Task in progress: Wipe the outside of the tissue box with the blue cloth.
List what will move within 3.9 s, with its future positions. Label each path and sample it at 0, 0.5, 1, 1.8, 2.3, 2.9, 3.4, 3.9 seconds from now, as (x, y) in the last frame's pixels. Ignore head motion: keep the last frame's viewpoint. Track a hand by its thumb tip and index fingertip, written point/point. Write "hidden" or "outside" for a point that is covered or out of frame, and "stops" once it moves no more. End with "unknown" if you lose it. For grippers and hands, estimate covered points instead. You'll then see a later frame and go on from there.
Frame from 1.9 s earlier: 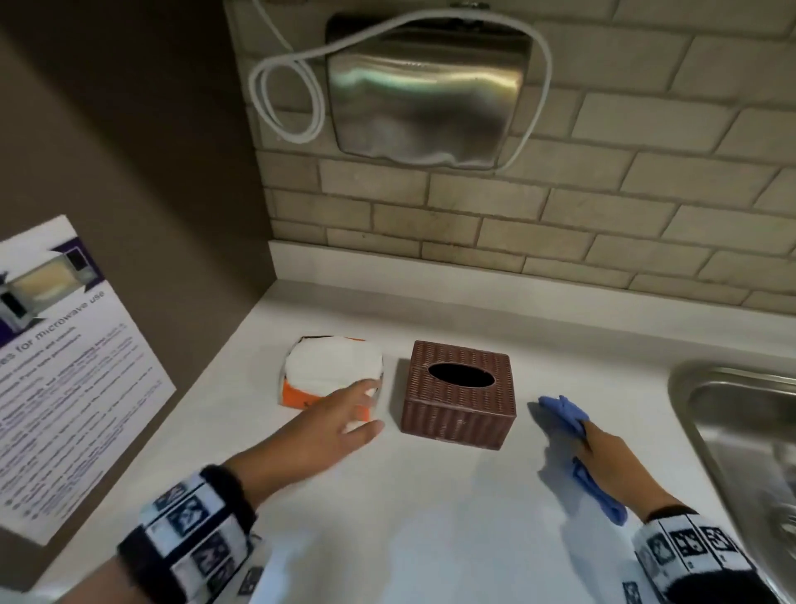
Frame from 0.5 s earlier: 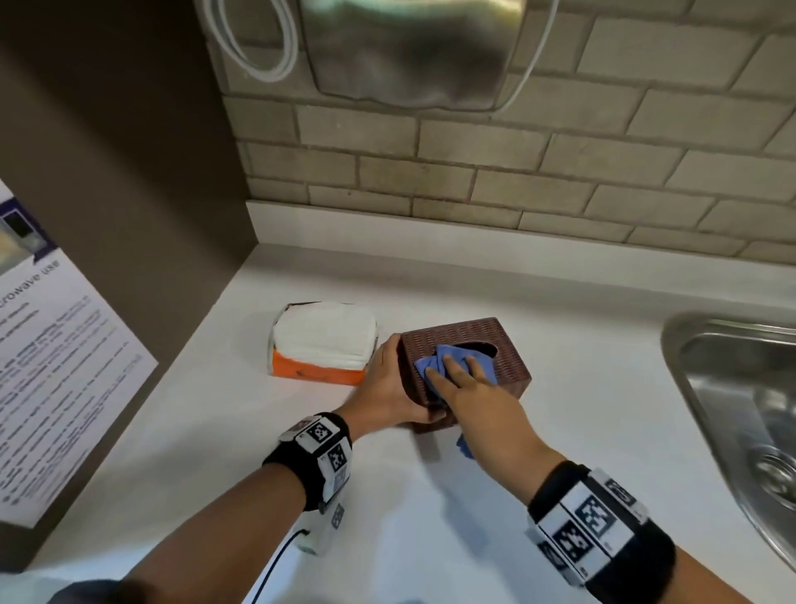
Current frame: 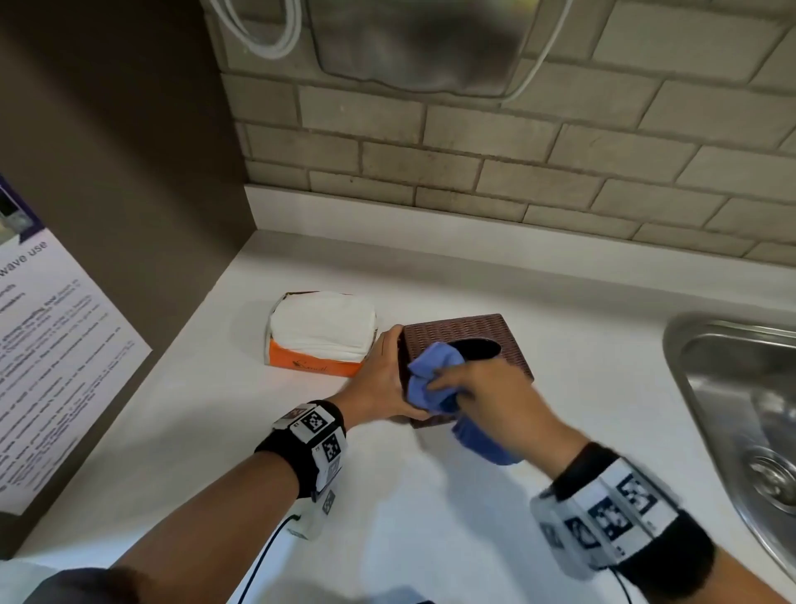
blue cloth: (448, 392) (442, 362) (443, 363) (502, 357) (482, 397) (450, 346) (455, 347) (494, 384)
left hand: (437, 414)/(405, 330) (449, 407)/(419, 324) (437, 380)/(420, 334) (440, 378)/(419, 330) (441, 376)/(421, 330) (436, 375)/(412, 326) (433, 377)/(424, 334) (434, 376)/(425, 334)
right hand: (455, 392)/(421, 378) (445, 360)/(415, 341) (448, 370)/(428, 351) (504, 367)/(481, 349) (477, 391)/(485, 396) (466, 358)/(434, 335) (482, 362)/(444, 348) (532, 417)/(480, 382)

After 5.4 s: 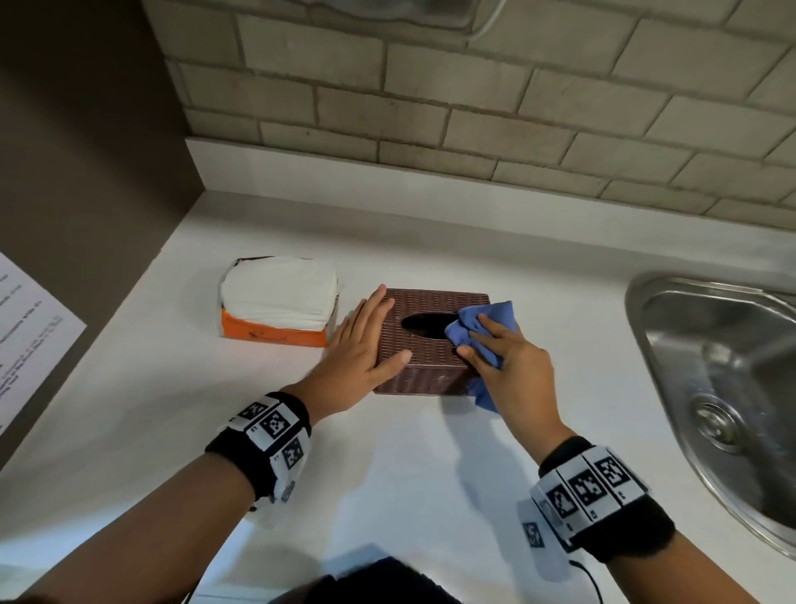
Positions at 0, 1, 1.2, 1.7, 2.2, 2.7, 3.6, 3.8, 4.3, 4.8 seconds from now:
blue cloth: (485, 339) (472, 327) (466, 330) (498, 323) (500, 317) (443, 330) (516, 320) (503, 380) (486, 351) (474, 326)
left hand: (409, 354)/(394, 300) (418, 323)/(409, 312) (424, 328)/(416, 314) (416, 327)/(417, 311) (415, 329)/(413, 298) (419, 331)/(408, 288) (416, 326)/(405, 281) (411, 337)/(413, 289) (445, 313)/(445, 279) (423, 314)/(432, 290)
right hand: (464, 350)/(469, 329) (437, 358)/(453, 308) (425, 361)/(445, 312) (462, 332)/(480, 290) (471, 328)/(483, 288) (430, 356)/(426, 312) (499, 316)/(499, 288) (516, 312)/(487, 314) (464, 337)/(474, 296) (448, 348)/(443, 302)

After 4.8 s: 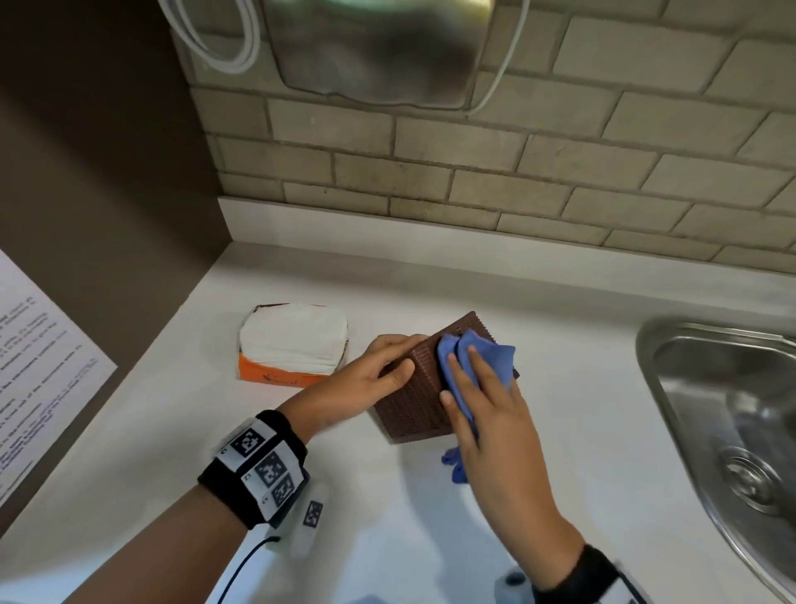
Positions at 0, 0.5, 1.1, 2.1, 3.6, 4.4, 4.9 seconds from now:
brown woven tissue box: (438, 380) (439, 360) (450, 370) (452, 368) (402, 395) (426, 403) (416, 414)
blue cloth: (474, 374) (499, 343) (498, 348) (518, 352) (454, 403) (435, 388) (469, 392)
left hand: (425, 361)/(435, 338) (415, 330)/(425, 321) (425, 335)/(440, 328) (438, 324)/(458, 313) (415, 359)/(417, 336) (401, 376)/(411, 354) (403, 387)/(411, 364)
right hand: (448, 395)/(444, 350) (478, 357)/(473, 320) (478, 365)/(474, 327) (493, 365)/(492, 319) (443, 380)/(433, 346) (421, 398)/(407, 363) (452, 395)/(438, 362)

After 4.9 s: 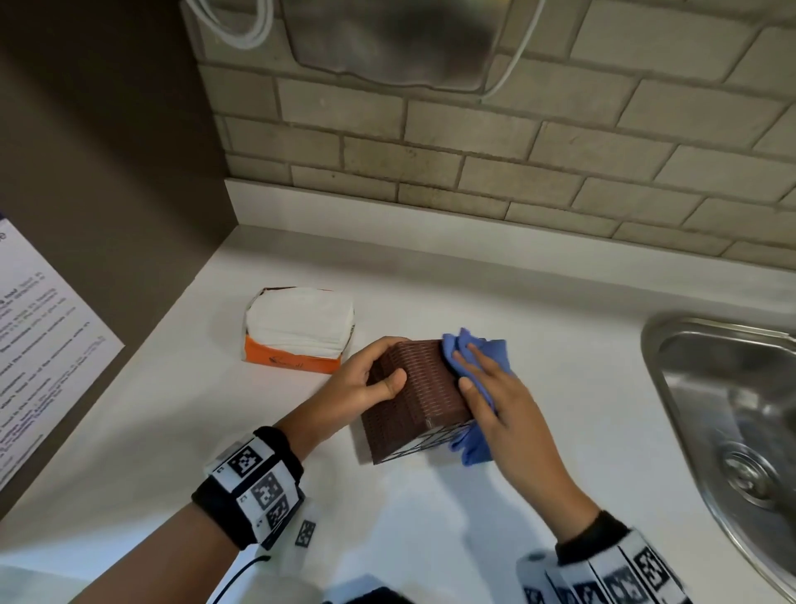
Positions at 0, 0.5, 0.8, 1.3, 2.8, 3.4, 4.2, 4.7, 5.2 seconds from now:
brown woven tissue box: (423, 399) (423, 397) (424, 401) (411, 425) (443, 376) (419, 405) (431, 395) (424, 388) (423, 388)
blue cloth: (476, 377) (471, 377) (499, 417) (485, 422) (515, 371) (478, 408) (472, 390) (451, 392) (464, 378)
left hand: (410, 371)/(418, 349) (422, 368)/(424, 353) (405, 383)/(410, 361) (459, 390)/(451, 378) (430, 377)/(443, 345) (410, 390)/(416, 373) (435, 395)/(435, 372) (428, 381)/(432, 372) (431, 353)/(430, 356)
right hand: (460, 380)/(446, 347) (446, 392)/(441, 346) (491, 380)/(480, 353) (479, 409)/(469, 359) (499, 371)/(492, 335) (475, 385)/(453, 354) (456, 401)/(440, 366) (432, 407)/(418, 370) (442, 398)/(437, 359)

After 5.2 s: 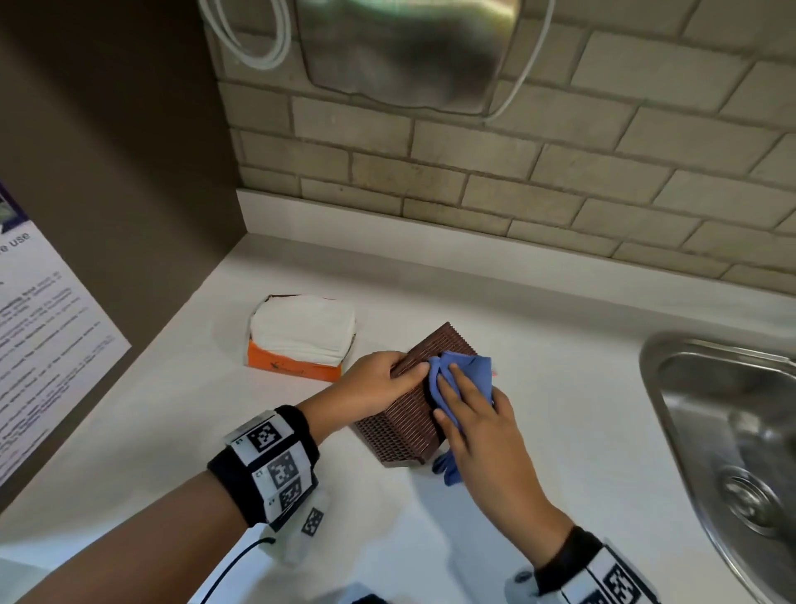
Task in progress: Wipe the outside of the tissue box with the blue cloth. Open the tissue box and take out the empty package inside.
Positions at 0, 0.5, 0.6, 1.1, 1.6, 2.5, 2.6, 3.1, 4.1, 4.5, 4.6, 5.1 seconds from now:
brown woven tissue box: (420, 397) (433, 396) (440, 391) (433, 391) (438, 364) (408, 377) (409, 381) (437, 393) (445, 403) (441, 395) (440, 393) (437, 372)
blue cloth: (460, 389) (516, 396) (521, 383) (520, 380) (448, 373) (529, 391) (528, 389) (525, 415) stops
flat brown tissue box base panel: hidden hidden hidden (446, 446) (471, 353) (449, 384) (452, 389) hidden hidden hidden hidden hidden
left hand: (429, 363)/(428, 367) (417, 373)/(435, 358) (416, 366)/(434, 351) (421, 323)/(440, 358) (398, 332)/(431, 349) (378, 317)/(405, 341) (386, 322)/(412, 346) (478, 447)/(463, 405) (407, 439)/(369, 350) (412, 428)/(397, 367) (409, 424)/(397, 366) (391, 376)/(393, 350)
right hand: (438, 407)/(434, 369) (515, 346)/(484, 351) (522, 337)/(487, 334) (525, 344)/(504, 315) (416, 423)/(403, 363) (494, 397)/(507, 375) (488, 399)/(509, 366) (478, 360)/(475, 354) (473, 379)/(484, 386) (469, 374)/(480, 375) (469, 373)/(480, 375) (469, 377)/(478, 365)

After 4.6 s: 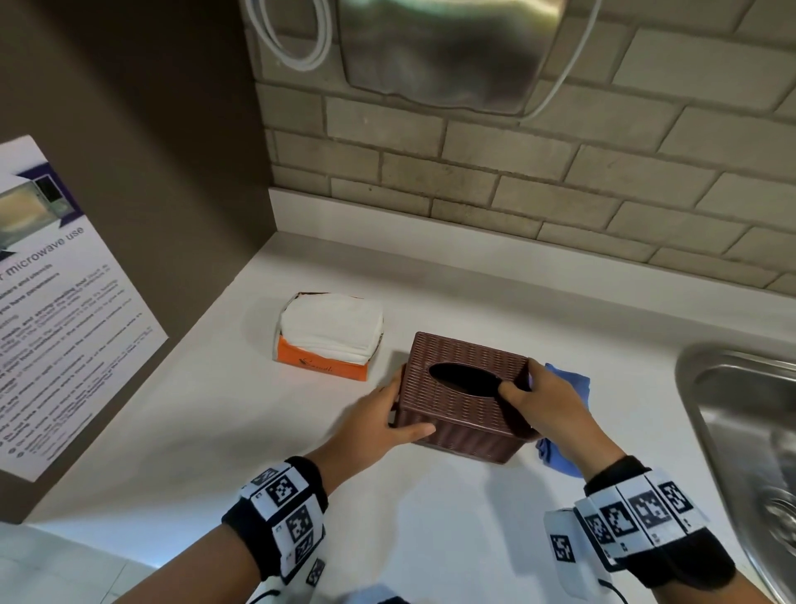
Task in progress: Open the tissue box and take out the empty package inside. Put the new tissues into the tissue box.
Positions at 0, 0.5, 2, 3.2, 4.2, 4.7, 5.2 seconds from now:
brown woven tissue box: (468, 396) (466, 376) (456, 397) (456, 383) stops
flat brown tissue box base panel: hidden hidden (462, 382) (510, 457) (446, 508) (452, 507) (444, 506)
left hand: (436, 426)/(425, 367) (420, 377)/(423, 351) (422, 381)/(399, 339) (428, 424)/(404, 324) (397, 467)/(361, 507) (374, 450)/(338, 479) (310, 306)/(307, 304)
right hand: (499, 377)/(509, 379) (499, 381)/(508, 370) (472, 382)/(514, 345) (496, 490)/(469, 363) (497, 507)/(482, 480) (490, 476)/(507, 457) (363, 322)/(371, 316)

